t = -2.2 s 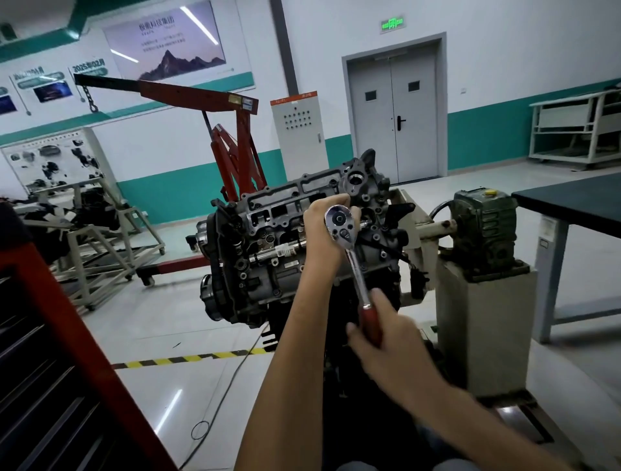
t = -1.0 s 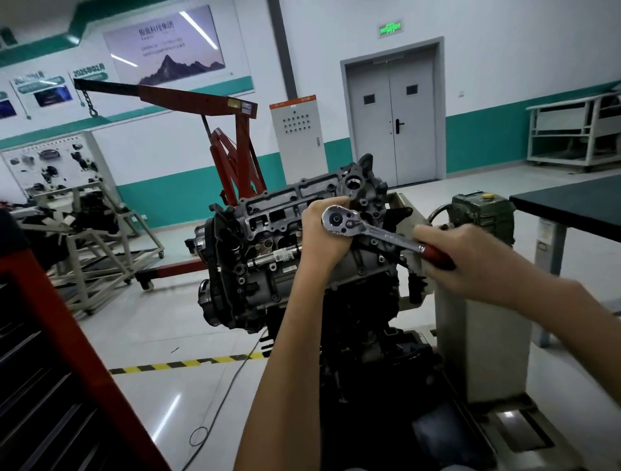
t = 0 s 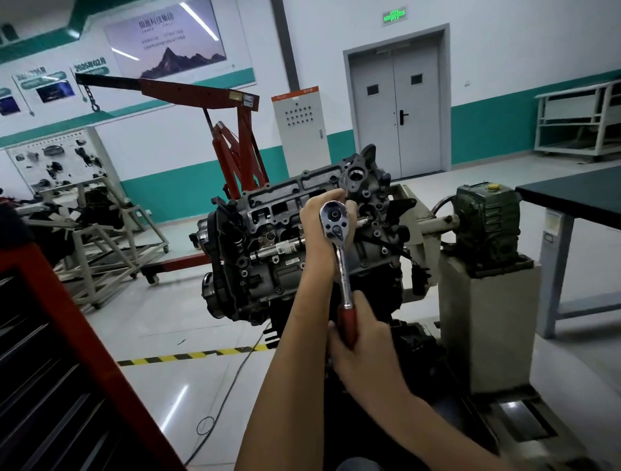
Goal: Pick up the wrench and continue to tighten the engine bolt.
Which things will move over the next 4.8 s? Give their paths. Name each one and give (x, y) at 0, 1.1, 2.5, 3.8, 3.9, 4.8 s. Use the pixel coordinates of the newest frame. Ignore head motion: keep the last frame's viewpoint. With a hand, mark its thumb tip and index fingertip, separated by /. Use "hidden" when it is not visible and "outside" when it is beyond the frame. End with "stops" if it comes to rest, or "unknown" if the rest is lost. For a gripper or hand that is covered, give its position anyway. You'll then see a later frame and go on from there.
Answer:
chrome ratchet wrench with red handle: (343, 272) (391, 225) (394, 227) (388, 241) (397, 232) (362, 267)
left hand: (352, 201)/(349, 220) (354, 210)/(343, 222) (359, 214)/(352, 227) (356, 211)/(348, 224) (361, 212)/(351, 224) (359, 202)/(355, 214)
right hand: (326, 324)/(333, 321) (430, 247)/(425, 243) (432, 252)/(426, 247) (424, 276)/(419, 266) (437, 260)/(427, 249) (353, 322)/(367, 317)

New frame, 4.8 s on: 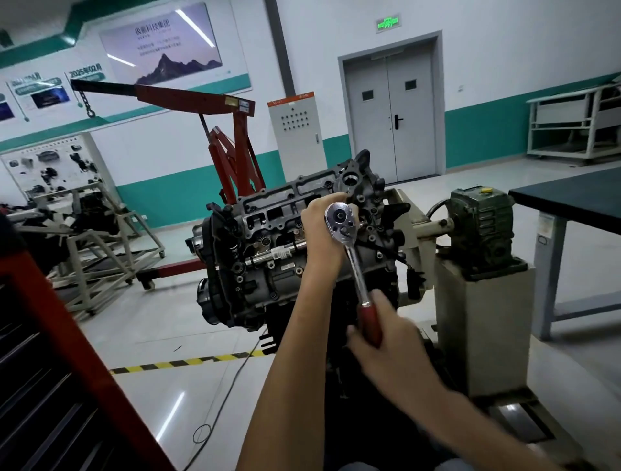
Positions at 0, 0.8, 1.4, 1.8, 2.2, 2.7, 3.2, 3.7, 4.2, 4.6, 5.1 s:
chrome ratchet wrench with red handle: (356, 272) (347, 278) (348, 277) (389, 235) (334, 279) (365, 265) (383, 236) (348, 277) (354, 275) (378, 243) (343, 278)
left hand: (353, 208)/(349, 219) (352, 215)/(342, 224) (347, 214)/(340, 222) (351, 218)/(345, 229) (343, 213)/(333, 222) (347, 214)/(332, 227) (343, 220)/(337, 231) (344, 214)/(331, 228) (346, 214)/(333, 224) (344, 215)/(335, 226) (343, 209)/(339, 216)
right hand: (348, 328)/(360, 322) (326, 336)/(334, 331) (331, 334)/(338, 318) (427, 262)/(419, 253) (317, 335)/(325, 331) (379, 312)/(382, 301) (419, 261)/(412, 256) (350, 332)/(352, 317) (351, 329)/(360, 323) (413, 278)/(404, 270) (328, 334)/(337, 326)

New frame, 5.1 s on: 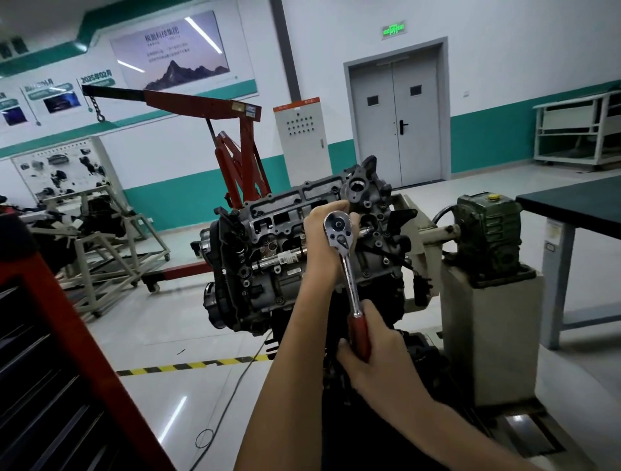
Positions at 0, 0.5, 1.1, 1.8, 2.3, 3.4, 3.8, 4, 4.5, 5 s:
chrome ratchet wrench with red handle: (350, 284) (367, 277) (382, 257) (377, 267) (401, 240) (350, 284) (397, 242) (363, 280) (384, 250) (386, 261)
left hand: (351, 215)/(347, 222) (358, 215)/(346, 229) (353, 216)/(341, 226) (352, 217)/(338, 230) (362, 222)/(356, 229) (355, 216)/(346, 228) (360, 219)/(348, 232) (355, 216)/(349, 226) (346, 223)/(335, 232) (356, 222)/(344, 232)
right hand: (336, 340)/(345, 332) (366, 330)/(375, 317) (404, 306)/(403, 291) (398, 314)/(396, 299) (440, 271)/(428, 257) (331, 343)/(341, 336) (438, 271)/(426, 260) (358, 335)/(368, 328) (423, 282)/(411, 269) (416, 308)/(405, 291)

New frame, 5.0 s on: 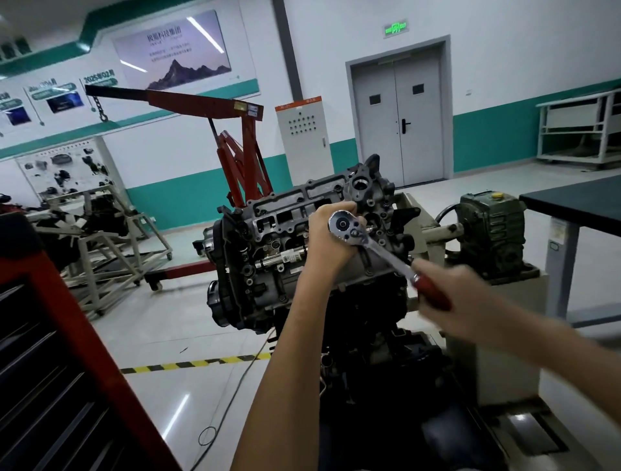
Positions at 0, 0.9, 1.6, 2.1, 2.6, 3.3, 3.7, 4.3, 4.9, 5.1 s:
chrome ratchet wrench with red handle: (390, 259) (399, 239) (395, 250) (390, 255) (354, 279) (351, 280) (389, 245) (398, 234) (380, 255) (393, 245)
right hand: (420, 306)/(409, 290) (439, 269)/(429, 255) (428, 281)/(428, 268) (422, 297)/(414, 286) (347, 334)/(353, 331) (338, 337)/(342, 332) (426, 277)/(421, 270) (437, 259)/(427, 250) (413, 295)/(408, 287) (431, 275)/(421, 265)

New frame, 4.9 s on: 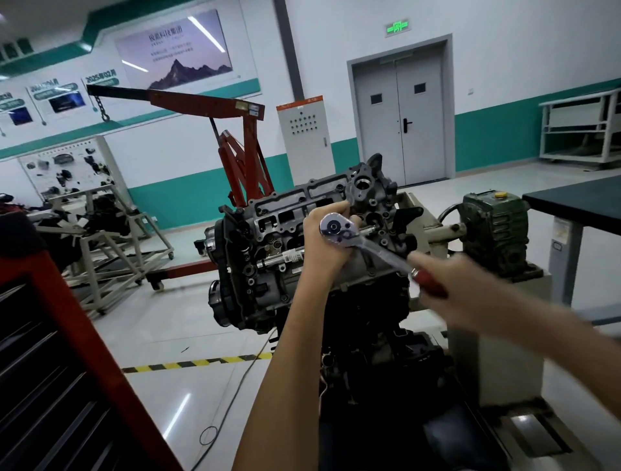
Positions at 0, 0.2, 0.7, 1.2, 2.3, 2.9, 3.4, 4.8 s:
chrome ratchet wrench with red handle: (383, 255) (397, 245) (379, 257) (352, 280) (402, 240) (400, 239) (361, 282) (357, 281)
right hand: (417, 296)/(411, 288) (435, 276)/(425, 266) (408, 302)/(402, 292) (337, 337)/(347, 335) (440, 270)/(431, 256) (437, 274)/(432, 264) (354, 337)/(361, 326) (353, 335)/(359, 323)

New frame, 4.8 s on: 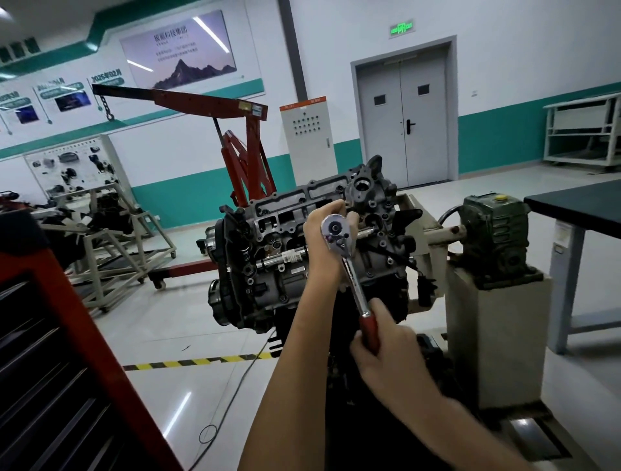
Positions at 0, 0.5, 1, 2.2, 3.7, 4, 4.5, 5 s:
chrome ratchet wrench with red handle: (353, 282) (365, 276) (397, 232) (358, 279) (378, 259) (381, 260) (392, 234) (343, 282)
left hand: (352, 215)/(348, 225) (354, 217)/(346, 228) (368, 211)/(348, 234) (352, 210)/(344, 237) (354, 218)/(345, 233) (353, 216)/(342, 231) (362, 220)/(350, 232) (351, 213)/(339, 230)
right hand: (349, 335)/(355, 324) (372, 324)/(378, 316) (436, 252)/(425, 243) (367, 333)/(365, 318) (408, 307)/(402, 298) (413, 300)/(404, 285) (435, 258)/(423, 249) (335, 341)/(342, 335)

